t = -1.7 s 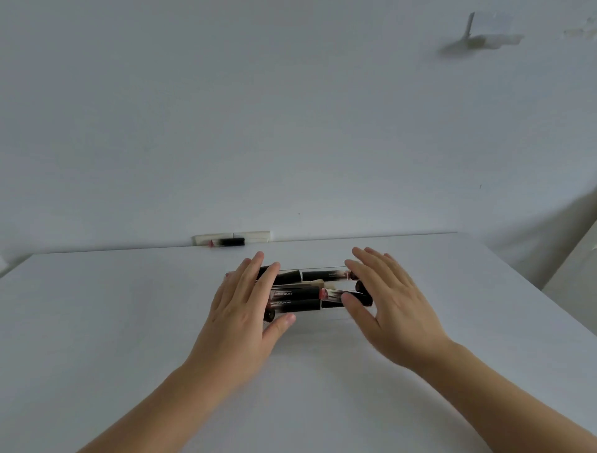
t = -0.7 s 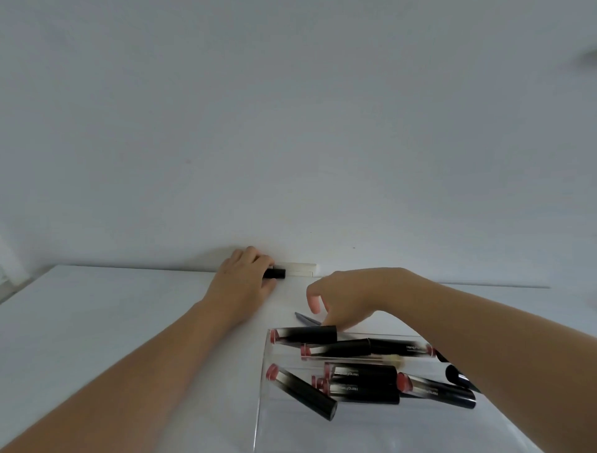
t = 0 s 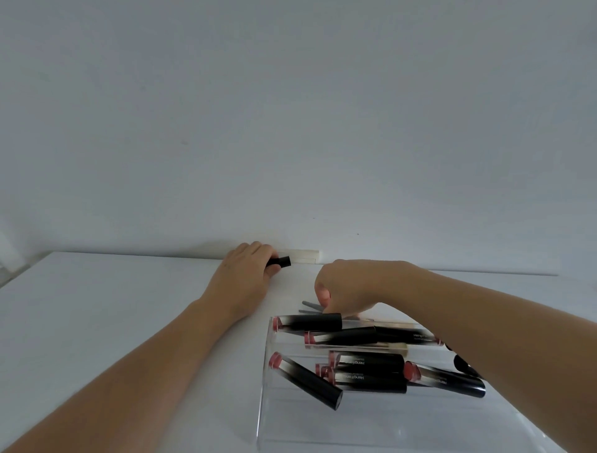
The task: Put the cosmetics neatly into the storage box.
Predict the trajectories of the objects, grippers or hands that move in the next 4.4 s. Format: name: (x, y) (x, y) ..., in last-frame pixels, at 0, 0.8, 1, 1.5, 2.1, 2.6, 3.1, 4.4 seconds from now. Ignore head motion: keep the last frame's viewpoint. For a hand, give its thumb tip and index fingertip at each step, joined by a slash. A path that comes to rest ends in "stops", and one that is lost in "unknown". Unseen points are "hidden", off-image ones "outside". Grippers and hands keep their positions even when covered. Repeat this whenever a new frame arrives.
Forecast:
black lipstick with pink end: (276, 262) (331, 374) (333, 395) (331, 410) (330, 423) (333, 425) (369, 428) (369, 428)
pair of gray makeup brushes: (340, 315) (404, 289) (432, 351) (424, 424) (436, 433) (456, 430) stops
black lipstick with pink end: (308, 323) (308, 323) (308, 323) (308, 323) (308, 323) (308, 323) (308, 323) (290, 311)
black lipstick with pink end: (340, 337) (340, 337) (340, 337) (340, 337) (340, 337) (340, 337) (340, 337) (363, 312)
left hand: (275, 263)/(275, 262) (325, 381)/(326, 362) (330, 404)/(329, 374) (331, 417)/(325, 389) (336, 431)/(321, 385) (346, 434)/(333, 411) (390, 425)/(388, 382) (289, 306)/(288, 295)
right hand: (324, 312)/(333, 312) (396, 294)/(396, 292) (437, 360)/(446, 360) (434, 427)/(437, 430) (465, 414)/(455, 408) (510, 378)/(499, 384) (507, 384)/(501, 392) (381, 319)/(377, 312)

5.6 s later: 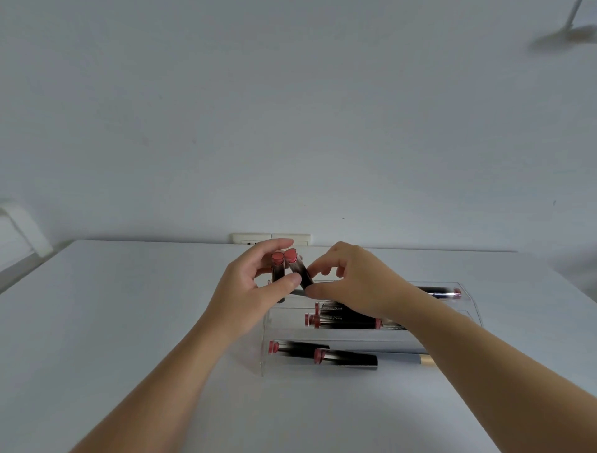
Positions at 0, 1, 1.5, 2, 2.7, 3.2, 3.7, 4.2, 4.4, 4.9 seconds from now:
black lipstick with pink end: (278, 273) (281, 280) (281, 281) (281, 281) (281, 282) (286, 282) (284, 280) (283, 282) (288, 292) (288, 292)
black lipstick with pink end: (299, 270) (302, 278) (298, 281) (304, 282) (307, 282) (305, 283) (303, 282) (304, 283) (311, 278) (311, 278)
black lipstick with pink end: (438, 292) (438, 292) (438, 292) (438, 292) (438, 292) (426, 292) (410, 270) (356, 261) (354, 252) (343, 237)
gray makeup brush: (300, 293) (331, 297) (335, 292) (372, 283) (401, 241) (418, 277) (412, 235) (368, 215) (372, 205) (368, 202)
left hand: (297, 276)/(295, 242) (298, 268)/(302, 242) (297, 271)/(302, 247) (298, 275)/(298, 250) (300, 277)/(298, 250) (300, 278)/(288, 238) (302, 284)/(292, 243) (302, 280)/(282, 229) (304, 273)/(294, 227) (355, 252)/(349, 245)
right hand: (301, 287)/(298, 279) (330, 292)/(335, 297) (334, 289)/(341, 292) (376, 283)/(378, 287) (408, 252)/(395, 244) (408, 294)/(414, 293) (398, 248)/(400, 251) (352, 230)/(353, 237) (353, 215)/(352, 231) (358, 210)/(348, 231)

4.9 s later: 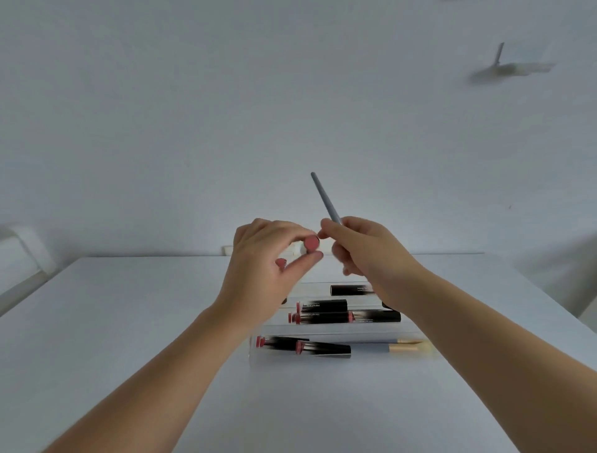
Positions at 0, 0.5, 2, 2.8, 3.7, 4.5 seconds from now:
black lipstick with pink end: (282, 267) (282, 267) (282, 267) (270, 278) stops
black lipstick with pink end: (312, 243) (308, 248) (294, 277) stops
gray makeup brush: (333, 213) (340, 225) (316, 254) (311, 258) stops
left hand: (322, 254)/(317, 249) (322, 251)/(315, 249) (265, 286)/(270, 269) (284, 293)/(281, 261) (277, 290)/(274, 262) (276, 287)/(276, 270)
right hand: (325, 220)/(318, 238) (314, 241)/(315, 236) (293, 266)/(294, 265) (292, 276)/(299, 270) (290, 280)/(295, 271) (290, 280)/(292, 268)

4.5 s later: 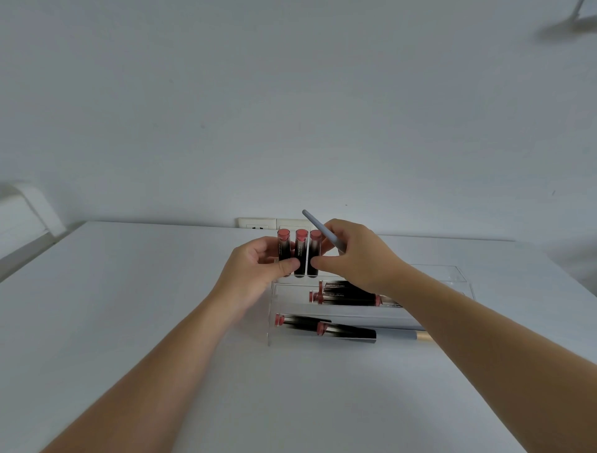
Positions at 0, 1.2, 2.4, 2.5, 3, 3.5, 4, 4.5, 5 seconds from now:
gray makeup brush: (333, 237) (333, 239) (333, 239) (333, 238) (334, 239) (333, 240) (339, 234) (401, 228) (394, 253)
right hand: (313, 257)/(316, 245) (314, 258)/(317, 246) (313, 258)/(315, 243) (313, 258)/(315, 243) (315, 257)/(317, 244) (314, 259)/(315, 243) (317, 255)/(317, 237) (382, 257)/(398, 257) (361, 264)/(411, 273)

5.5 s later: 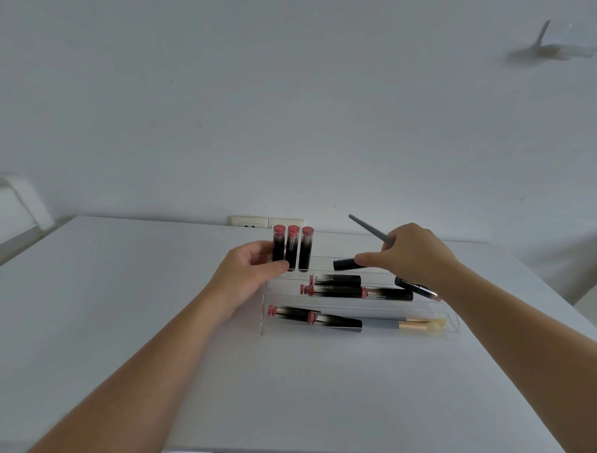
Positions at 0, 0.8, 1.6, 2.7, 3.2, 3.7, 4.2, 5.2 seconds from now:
black lipstick with pink end: (354, 263) (324, 248) (320, 248) (321, 248) (328, 247) stops
gray makeup brush: (382, 236) (343, 221) (334, 229) (349, 222) (392, 246) (392, 272) (420, 277) (420, 277)
left hand: (288, 266)/(289, 248) (288, 264)/(289, 247) (289, 264)/(291, 246) (288, 264)/(291, 246) (287, 265)/(290, 246) (287, 265)/(290, 250) (287, 263)/(289, 247) (330, 291)/(324, 280)
right hand: (353, 257)/(384, 260) (320, 243)/(322, 219) (317, 255)/(322, 241) (318, 234)/(331, 228) (390, 246)/(388, 251) (389, 263)/(382, 269) (407, 258)/(396, 266) (343, 282)/(338, 275)

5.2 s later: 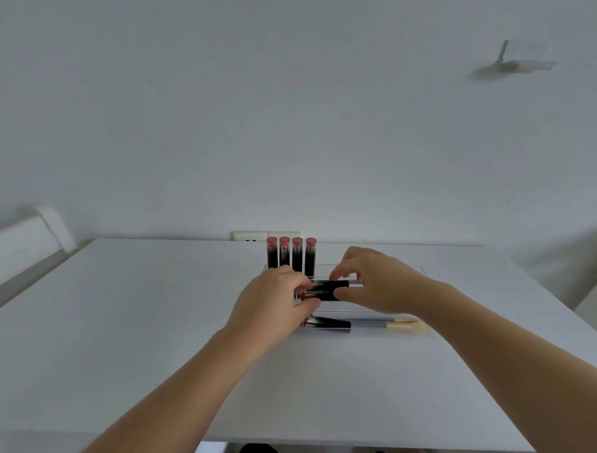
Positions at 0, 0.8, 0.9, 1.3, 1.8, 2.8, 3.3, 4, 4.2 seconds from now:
black lipstick with pink end: (325, 285) (326, 283) (327, 282) (330, 275) (274, 274) (271, 280) stops
black lipstick with pink end: hidden hidden hidden hidden hidden (314, 265) (303, 262) (289, 279) (287, 280)
left hand: (319, 295)/(314, 285) (315, 289)/(310, 281) (314, 285)/(313, 278) (319, 275)/(317, 263) (270, 261)/(276, 245) (273, 274)/(274, 253) (276, 281)/(270, 263) (275, 289)/(266, 272) (275, 289)/(270, 273)
right hand: (331, 287)/(327, 281) (339, 277)/(356, 292) (339, 277)/(354, 291) (343, 273)/(350, 289) (329, 289)/(322, 281) (317, 269)/(314, 264) (302, 270)/(298, 265) (285, 286)/(287, 289) (284, 286)/(285, 287)

